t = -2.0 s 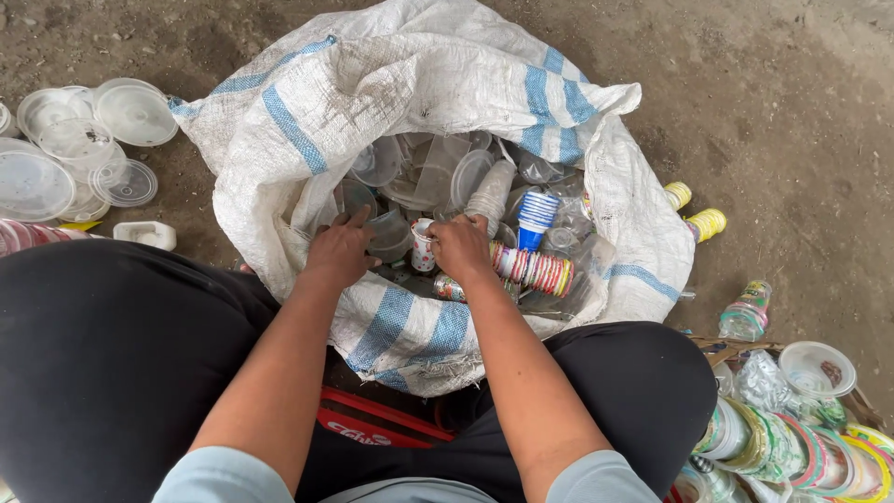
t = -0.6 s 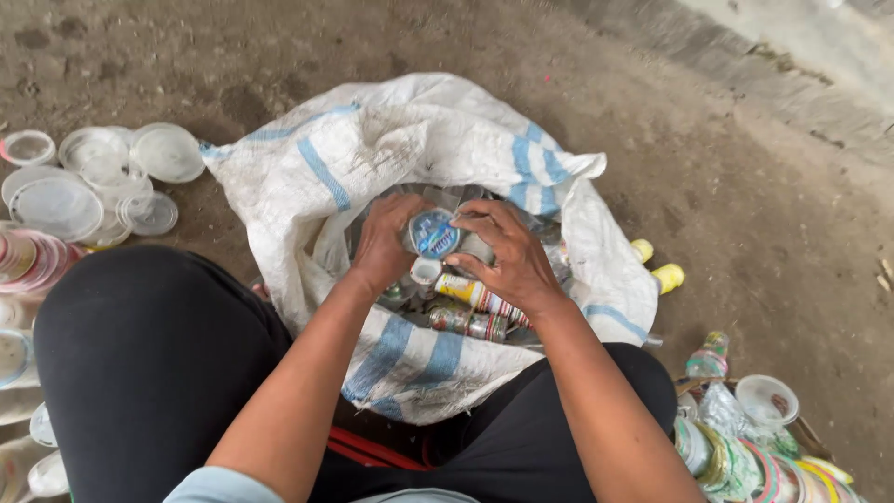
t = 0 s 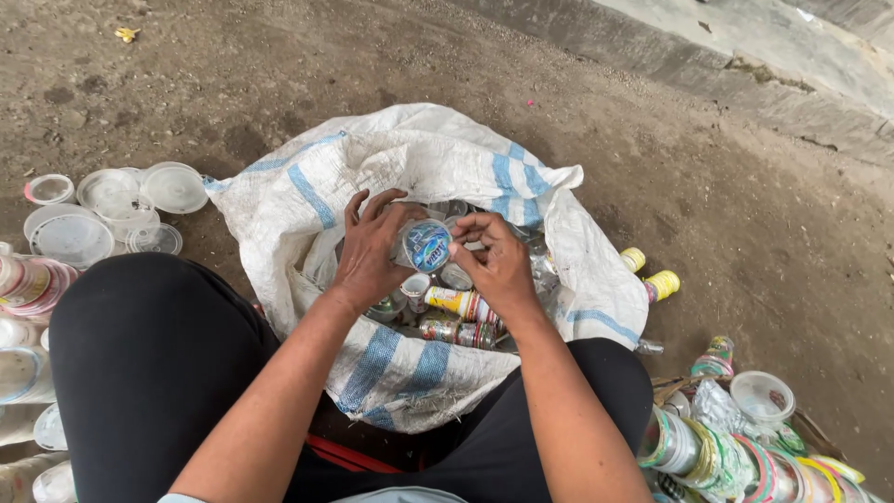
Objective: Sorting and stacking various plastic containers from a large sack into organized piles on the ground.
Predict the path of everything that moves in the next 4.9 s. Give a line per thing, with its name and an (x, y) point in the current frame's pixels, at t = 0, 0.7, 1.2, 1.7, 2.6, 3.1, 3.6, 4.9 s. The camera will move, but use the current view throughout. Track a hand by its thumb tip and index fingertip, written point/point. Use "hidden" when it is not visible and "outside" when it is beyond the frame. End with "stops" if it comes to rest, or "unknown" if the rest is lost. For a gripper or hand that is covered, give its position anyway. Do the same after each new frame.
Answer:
blue printed film seal: (427, 246) (414, 243) (422, 231) (408, 243) (414, 249) (436, 233) hidden (431, 238)
left hand: (423, 263)/(420, 223) (431, 260)/(410, 216) (414, 242)/(413, 210) (422, 268)/(417, 231) (421, 303)/(434, 238) (431, 264)/(414, 261) (435, 274)/(423, 276) (430, 242)/(444, 233)
right hand: (452, 249)/(460, 226) (426, 245)/(424, 235) (408, 248)/(414, 248) (408, 255)/(412, 262) (443, 263)/(419, 260) (434, 255)/(438, 262) (440, 264)/(445, 265) (453, 252)/(440, 257)

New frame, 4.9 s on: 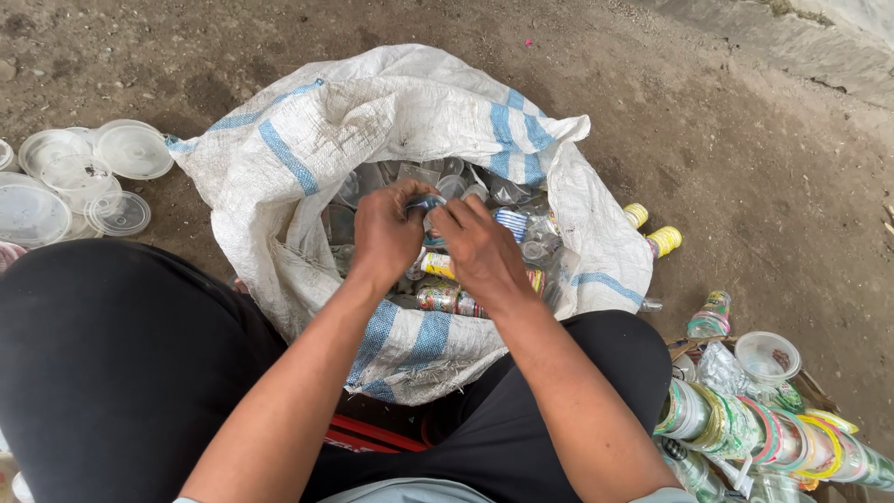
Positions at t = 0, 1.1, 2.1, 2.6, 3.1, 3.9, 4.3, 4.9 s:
clear plastic cup: (423, 214) (435, 234) (443, 212) (437, 213) (430, 230) (414, 244) (421, 250) (427, 258)
blue printed film seal: (425, 204) (437, 237) (478, 213) (477, 224) (475, 237) (428, 209) (460, 230) (457, 234)
left hand: (424, 208)/(439, 197) (426, 208)/(426, 206) (456, 229)/(447, 189) (448, 235)/(449, 181) (452, 234)/(450, 230) (397, 192)/(429, 198) (428, 227)/(438, 217) (438, 268)/(444, 250)
right hand: (450, 219)/(436, 224) (454, 214)/(450, 212) (466, 213)/(459, 211) (460, 223)/(451, 220) (447, 254)/(451, 250) (493, 213)/(497, 209) (452, 245)/(454, 223) (455, 237)/(453, 233)

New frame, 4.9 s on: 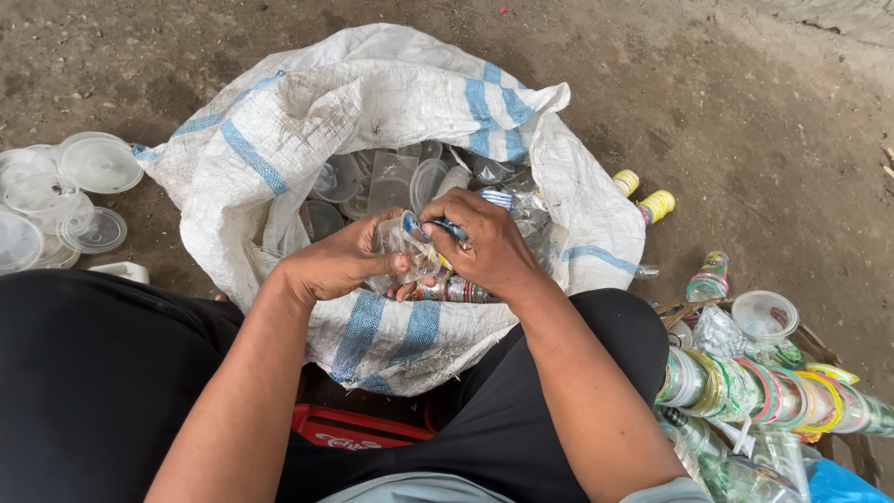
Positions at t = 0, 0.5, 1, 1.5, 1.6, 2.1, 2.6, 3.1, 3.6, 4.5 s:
clear plastic cup: (402, 251) (408, 249) (406, 222) (428, 218) (426, 219) (408, 221) (400, 227) (424, 250) (425, 238) (404, 222)
blue printed film seal: (430, 225) (419, 220) (412, 206) (444, 194) (443, 195) (446, 201) (449, 206) (448, 208) (448, 209) hidden
left hand: (413, 262)/(420, 242) (422, 245)/(428, 231) (399, 216)/(412, 186) (408, 188)/(412, 189) (406, 184)/(411, 191) (391, 183)/(382, 182) (434, 252)/(395, 196) (445, 282)/(424, 194) (441, 266)/(425, 193) (401, 250)/(390, 182)
right hand: (429, 227)/(427, 224) (425, 216)/(414, 211) (433, 208)/(426, 207) (452, 187)/(446, 183) (455, 186)/(450, 183) (467, 183)/(460, 180) (423, 208)/(420, 203) (411, 221)/(418, 225) (418, 214)/(421, 212) (432, 225)/(422, 228)

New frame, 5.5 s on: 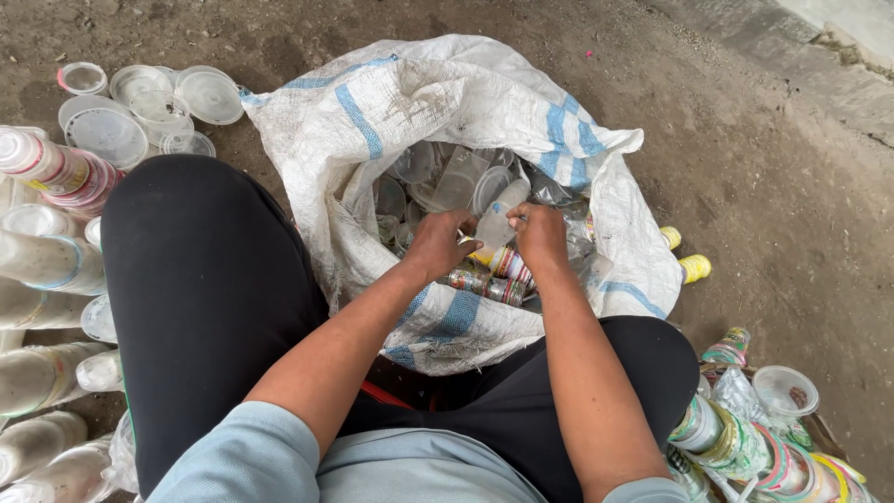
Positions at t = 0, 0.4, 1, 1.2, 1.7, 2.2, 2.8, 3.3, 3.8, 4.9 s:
clear plastic cup: (496, 226) hidden hidden hidden hidden (446, 237) (494, 223) (541, 209) (571, 176) (494, 218)
blue printed film seal: hidden (495, 206) (518, 205) hidden hidden hidden hidden hidden hidden hidden
stack of clear plastic cups: (514, 194) (514, 194) (514, 194) (514, 194) (514, 194) (514, 194) (514, 194) (513, 208) (485, 182) (473, 212)
left hand: (477, 248)/(476, 229) (502, 220)/(496, 189) (526, 214)/(533, 186) (525, 197)/(540, 205) (171, 230)/(152, 208) (181, 471)/(189, 444) (143, 457)/(146, 431) (336, 259)/(326, 191) (478, 212)/(473, 136) (499, 203)/(493, 180)
right hand: (511, 226)/(505, 223) (512, 190)/(500, 186) (584, 188)/(511, 180) (585, 201)/(514, 187) (478, 216)/(470, 188) (447, 247)/(453, 209) (501, 247)/(519, 225) (546, 204)/(551, 195) (523, 200)/(584, 137) (489, 235)/(519, 151)

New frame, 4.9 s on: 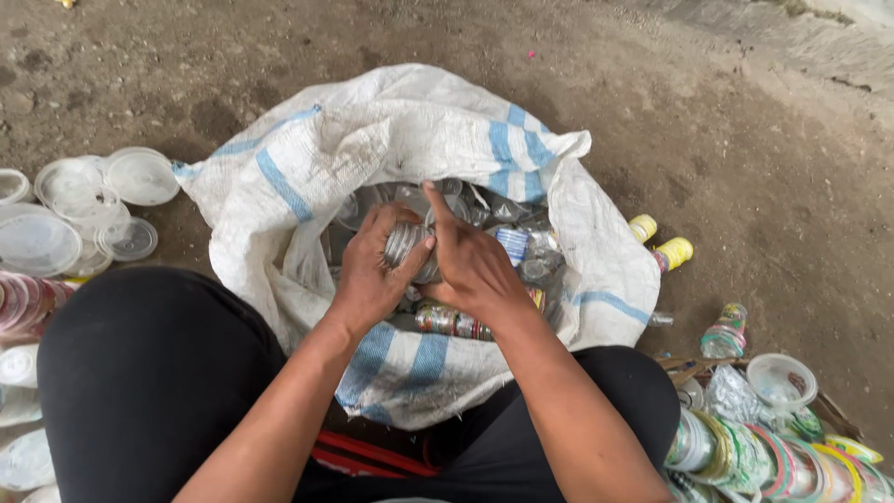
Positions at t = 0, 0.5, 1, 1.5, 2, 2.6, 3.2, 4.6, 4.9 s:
clear plastic cup: (426, 251) (444, 230) (457, 224) hidden hidden hidden hidden hidden hidden
stack of clear plastic cups: (407, 246) (415, 225) (439, 220) (370, 213) (381, 244) (381, 242) (405, 259) (414, 274) (405, 262)
crumpled clear plastic cup: hidden hidden hidden (473, 267) (479, 255) (485, 242) (486, 222) (475, 202) (461, 222)
left hand: (425, 238)/(415, 214) (412, 218)/(392, 198) (447, 223)/(432, 188) (391, 224)/(352, 162) (394, 263)/(371, 196) (396, 260)/(369, 192) (418, 284)/(397, 221) (422, 298)/(407, 254) (416, 267)/(399, 229)
right hand: (431, 264)/(439, 176) (446, 267)/(452, 179) (441, 259)/(446, 207) (497, 230)/(498, 195) (494, 274)/(486, 269) (505, 247)/(497, 245) (509, 237)/(509, 219) (496, 208)/(506, 205) (484, 221)/(485, 209)

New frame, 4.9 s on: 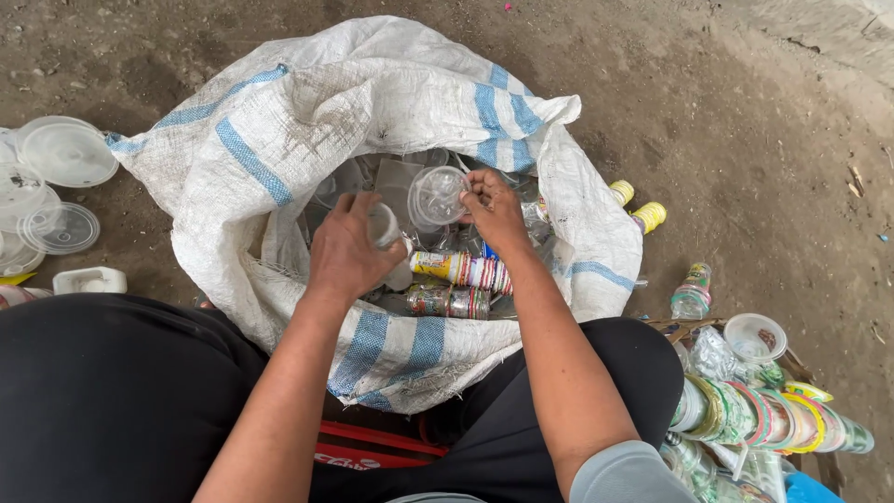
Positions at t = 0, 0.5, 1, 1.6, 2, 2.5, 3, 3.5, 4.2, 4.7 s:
stack of clear plastic cups: (386, 240) (421, 266) (413, 282) (429, 269) (429, 249) (431, 272) (415, 264) (404, 269) (414, 284) (422, 286)
crumpled clear plastic cup: (441, 196) (436, 216) (494, 198) (445, 210) (420, 184) (433, 200) (420, 189) (441, 222) (447, 227) (428, 201)
left hand: (399, 246)/(377, 205) (437, 242)/(434, 189) (435, 249)/(423, 235) (428, 225)/(423, 212) (406, 203)/(401, 193) (423, 226)/(413, 209) (419, 220)/(405, 197) (425, 240)/(415, 209) (426, 249)/(424, 222) (420, 232)/(414, 212)
right hand: (466, 194)/(466, 181) (452, 214)/(445, 179) (483, 195)/(501, 179) (441, 200)/(456, 183) (426, 220)/(438, 193) (451, 182)/(446, 191) (442, 187)/(439, 197) (441, 233)/(443, 173) (469, 202)/(472, 187) (459, 203)/(457, 202)

